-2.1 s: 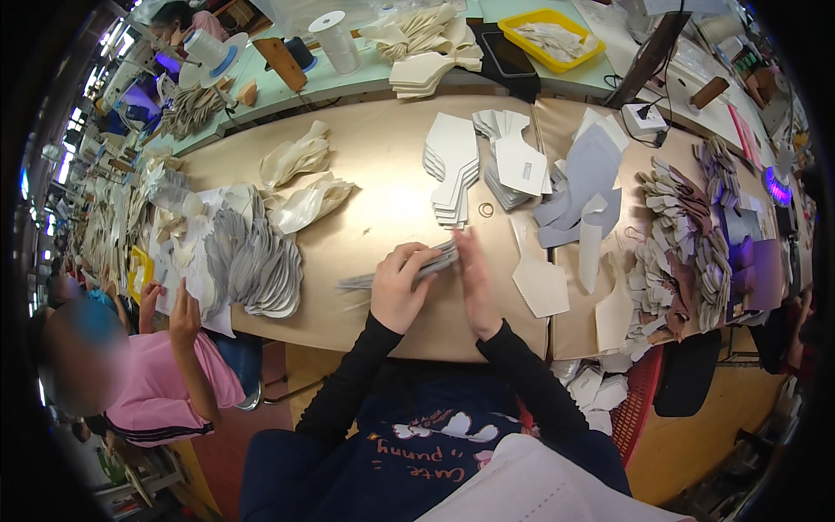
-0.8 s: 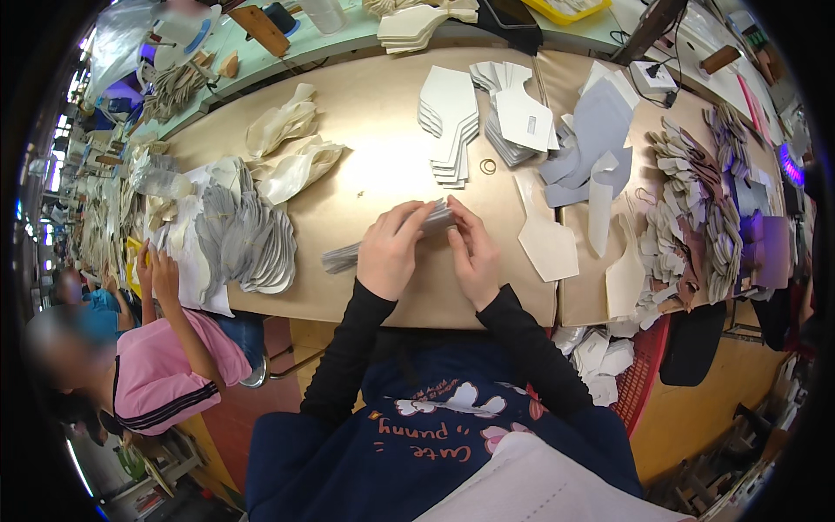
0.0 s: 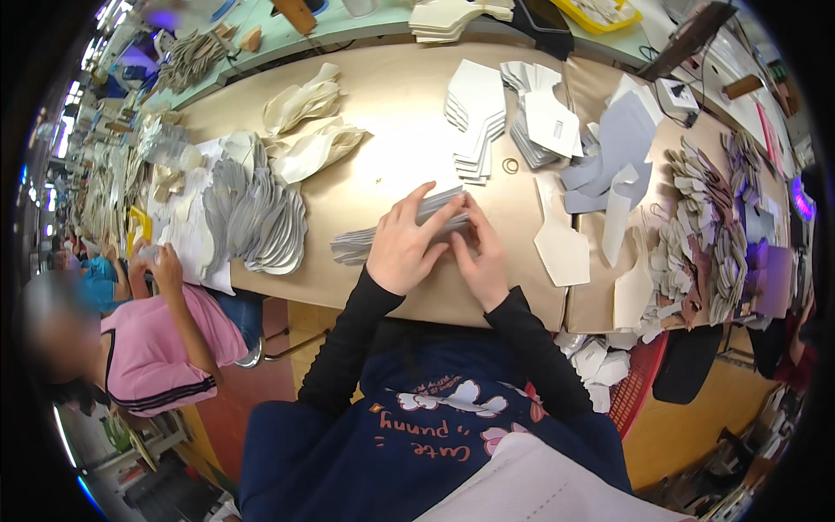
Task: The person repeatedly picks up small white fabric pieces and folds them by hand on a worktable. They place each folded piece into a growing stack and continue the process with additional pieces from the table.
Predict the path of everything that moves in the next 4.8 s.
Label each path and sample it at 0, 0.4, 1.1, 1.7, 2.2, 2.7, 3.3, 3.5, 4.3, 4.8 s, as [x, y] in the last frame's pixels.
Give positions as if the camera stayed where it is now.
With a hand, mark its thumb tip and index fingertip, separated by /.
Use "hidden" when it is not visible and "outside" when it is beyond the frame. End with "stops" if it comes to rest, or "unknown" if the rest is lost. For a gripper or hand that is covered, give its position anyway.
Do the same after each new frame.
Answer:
stack of grey fabric pieces: [411, 224] [417, 225] [424, 212] [420, 221] [429, 225] [409, 212] [426, 213] [423, 207] [426, 171] [449, 223]
left hand: [436, 241]/[457, 194] [436, 240]/[458, 195] [432, 243]/[436, 191] [423, 234]/[430, 220] [438, 241]/[454, 202] [408, 240]/[404, 185] [424, 228]/[434, 186] [419, 225]/[427, 187] [415, 168]/[410, 149] [434, 203]/[442, 202]
right hand: [452, 239]/[460, 204] [477, 224]/[479, 217] [485, 240]/[471, 236] [466, 238]/[473, 200] [457, 224]/[471, 186] [450, 220]/[443, 198] [461, 206]/[458, 187] [454, 208]/[462, 185] [475, 203]/[469, 172] [463, 235]/[493, 168]

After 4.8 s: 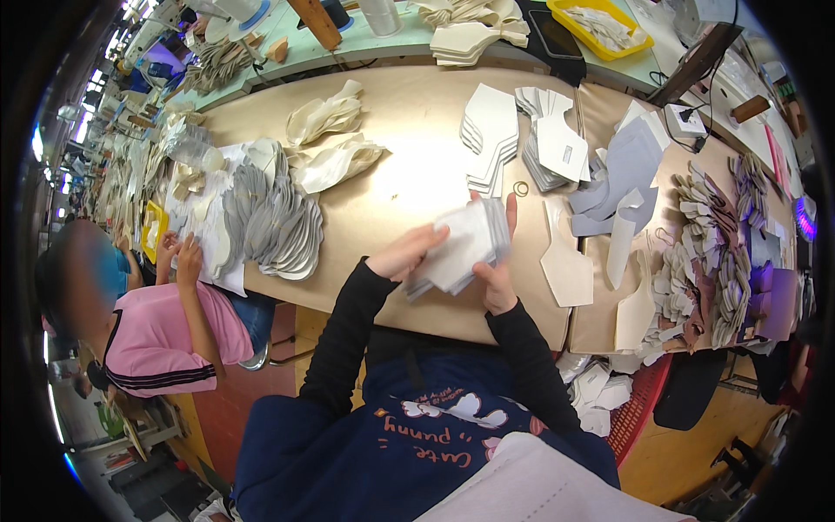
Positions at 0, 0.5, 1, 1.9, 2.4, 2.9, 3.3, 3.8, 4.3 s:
stack of grey fabric pieces: [459, 245] [481, 233] [476, 228] [466, 223] [459, 227] [472, 219] [435, 88] [416, 93] [416, 93]
stack of white and blue-grey fabric pieces: [489, 134] [489, 134] [489, 134] [489, 134] [489, 134] [489, 134] [489, 134] [491, 139] [454, 166]
left hand: [446, 225]/[454, 225] [464, 264]/[442, 188] [450, 265]/[458, 197] [431, 260]/[442, 213] [391, 216]/[399, 198] [442, 253]/[438, 193] [404, 111]/[401, 80] [476, 115]/[450, 98] [461, 168]/[435, 155]
right hand: [472, 257]/[503, 194] [517, 251]/[540, 196] [489, 233]/[523, 195] [469, 233]/[508, 191] [482, 236]/[513, 200] [509, 231]/[521, 198] [471, 221]/[495, 193] [460, 226]/[474, 200] [461, 236]/[479, 207]

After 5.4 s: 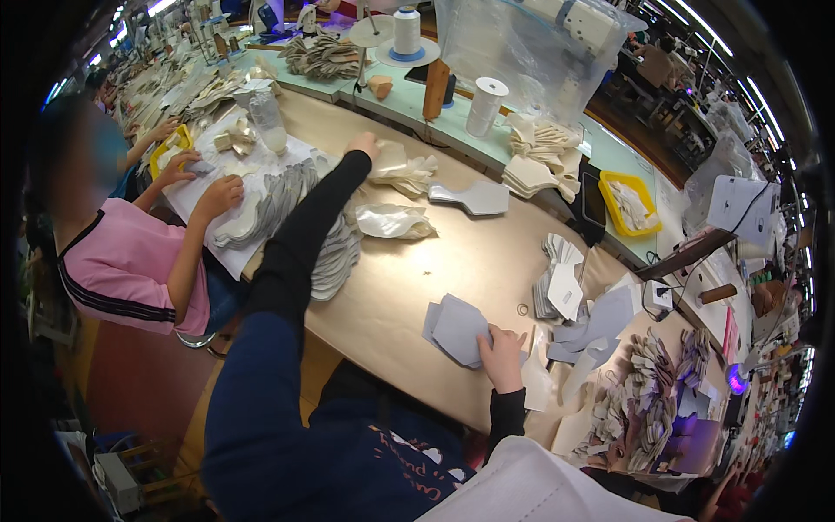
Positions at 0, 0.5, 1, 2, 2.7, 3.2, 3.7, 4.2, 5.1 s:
bundle of cream fabric pieces: [401, 167] [484, 194] [483, 260] [493, 263] stops
thin curled white fabric piece: [582, 372] [582, 372] [582, 372] [591, 359] [526, 357] [462, 326] [458, 350] [460, 346] [482, 379]
left hand: [376, 151]/[373, 140] [452, 183]/[452, 179] [454, 252]/[453, 236] [432, 335]/[448, 293] [435, 330]/[449, 292] [428, 317]/[444, 321] [437, 346]/[436, 354] [454, 351]/[454, 345] [308, 363]/[319, 361]
right hand: [477, 337]/[487, 326] [475, 342]/[485, 327] [486, 284]/[483, 267] [581, 368]/[612, 363] [537, 339]/[531, 343] [550, 363]/[551, 355] [489, 351]/[499, 330] [471, 349]/[472, 344] [500, 363]/[497, 361]

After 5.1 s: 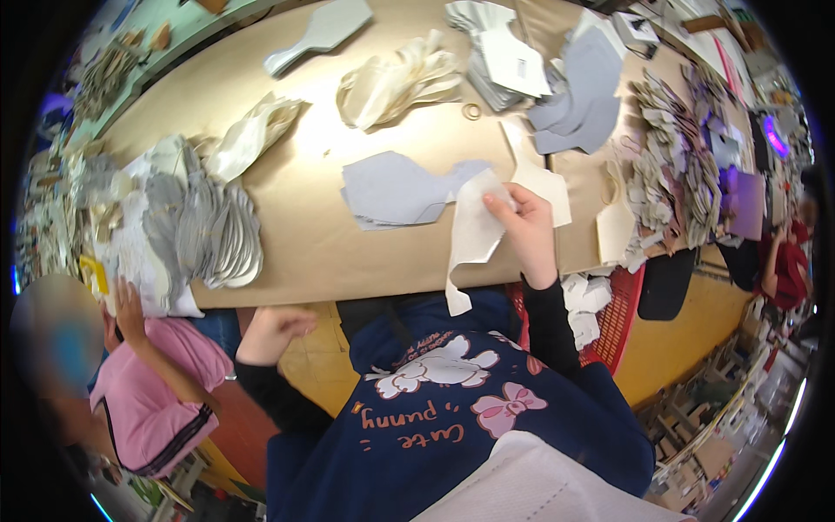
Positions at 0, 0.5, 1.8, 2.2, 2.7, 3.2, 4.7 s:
thin curled white fabric piece: [475, 228] [471, 229] [526, 182] [528, 183] [530, 184] [531, 184] [534, 197]
left hand: [305, 331]/[312, 319] [462, 264]/[448, 211] [506, 136]/[493, 119] [507, 141]/[495, 119] [507, 143]/[496, 121] [505, 142]/[497, 120] [510, 200]/[512, 155]
right hand: [485, 197]/[480, 193] [475, 207]/[474, 199] [535, 222]/[540, 212] [540, 225]/[544, 214] [543, 227]/[546, 216] [542, 227]/[546, 216] [537, 225]/[544, 199]

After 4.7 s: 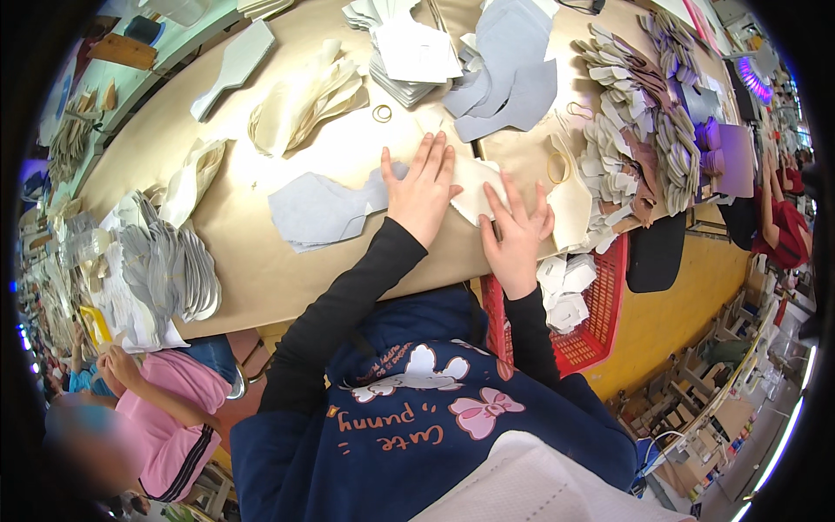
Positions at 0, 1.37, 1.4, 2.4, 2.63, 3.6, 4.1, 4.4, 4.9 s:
stack of white and blue-grey fabric pieces: [330, 209] [330, 209] [330, 209] [330, 209] [330, 209] [329, 209] [304, 229] [324, 216] [336, 210]
thin curled white fabric piece: [475, 185] [475, 185] [475, 185] [468, 190] [496, 189] [509, 175] [516, 167] stops
flat white fabric piece: [478, 188] [478, 188] [478, 188] [473, 201] [501, 198] [511, 199] stops
cream fabric piece: [569, 206] [549, 194] [530, 193] [465, 164] [499, 171] [524, 173] [538, 173] stops
left hand: [454, 194]/[446, 146] [464, 209]/[451, 149] [463, 208]/[451, 150] [459, 203]/[437, 144] [455, 202]/[436, 161] [346, 232]/[322, 199] [352, 246]/[335, 218] [359, 244]/[337, 214] [347, 245]/[329, 215]
right hand: [483, 217]/[485, 188] [543, 211]/[547, 195] [522, 212]/[525, 196] [479, 184]/[499, 160] [507, 183]/[525, 158] [410, 140]/[408, 131] [335, 206]/[325, 194] [313, 164]/[306, 151] [554, 141]/[569, 124]

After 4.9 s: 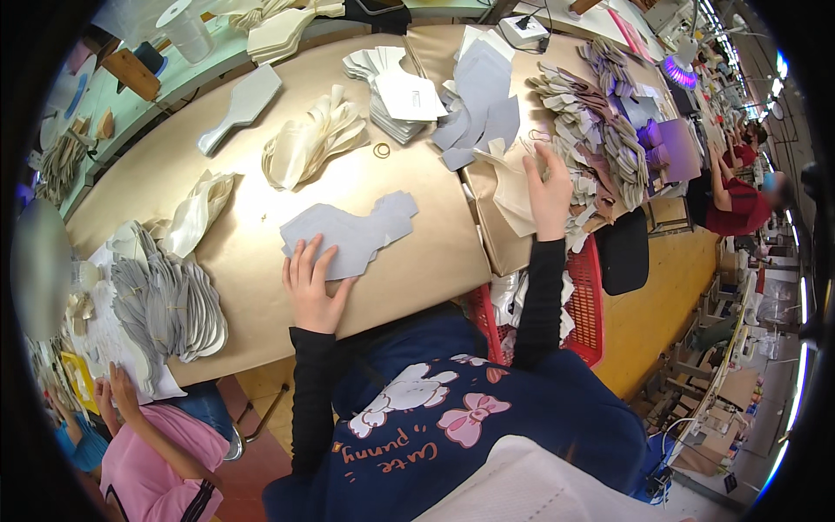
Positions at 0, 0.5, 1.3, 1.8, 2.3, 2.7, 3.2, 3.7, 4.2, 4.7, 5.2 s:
thin curled white fabric piece: [502, 196] [500, 201] [496, 209] [493, 234] [510, 217] [574, 227] [509, 224] [486, 219] [566, 213] [529, 206] [529, 206]
flat white fabric piece: [509, 211] [509, 211] [509, 211] [507, 250] [507, 253] [571, 256] [508, 249] [490, 229] [565, 223] [529, 214] [529, 214]
cream fabric piece: [514, 187] [508, 191] [467, 240] [468, 229] [467, 227] [516, 211] [530, 184] [530, 184] [515, 211] [383, 232] [330, 200]
left hand: [350, 278]/[333, 248] [411, 290]/[404, 269] [458, 245]/[449, 226] [451, 243]/[443, 219] [449, 239]/[442, 214] [504, 234]/[490, 205] [507, 251]/[483, 218] [489, 234]/[475, 216] [478, 239]/[490, 233] [347, 239]/[350, 213] [320, 213]/[306, 183]
right hand: [523, 162]/[533, 146] [522, 204]/[523, 196] [496, 212]/[500, 185] [493, 231]/[502, 211] [507, 225]/[508, 217] [602, 212]/[594, 204] [504, 213]/[505, 206] [494, 238]/[497, 196] [575, 225]/[577, 202] [559, 203]/[562, 182] [360, 177]/[346, 155]

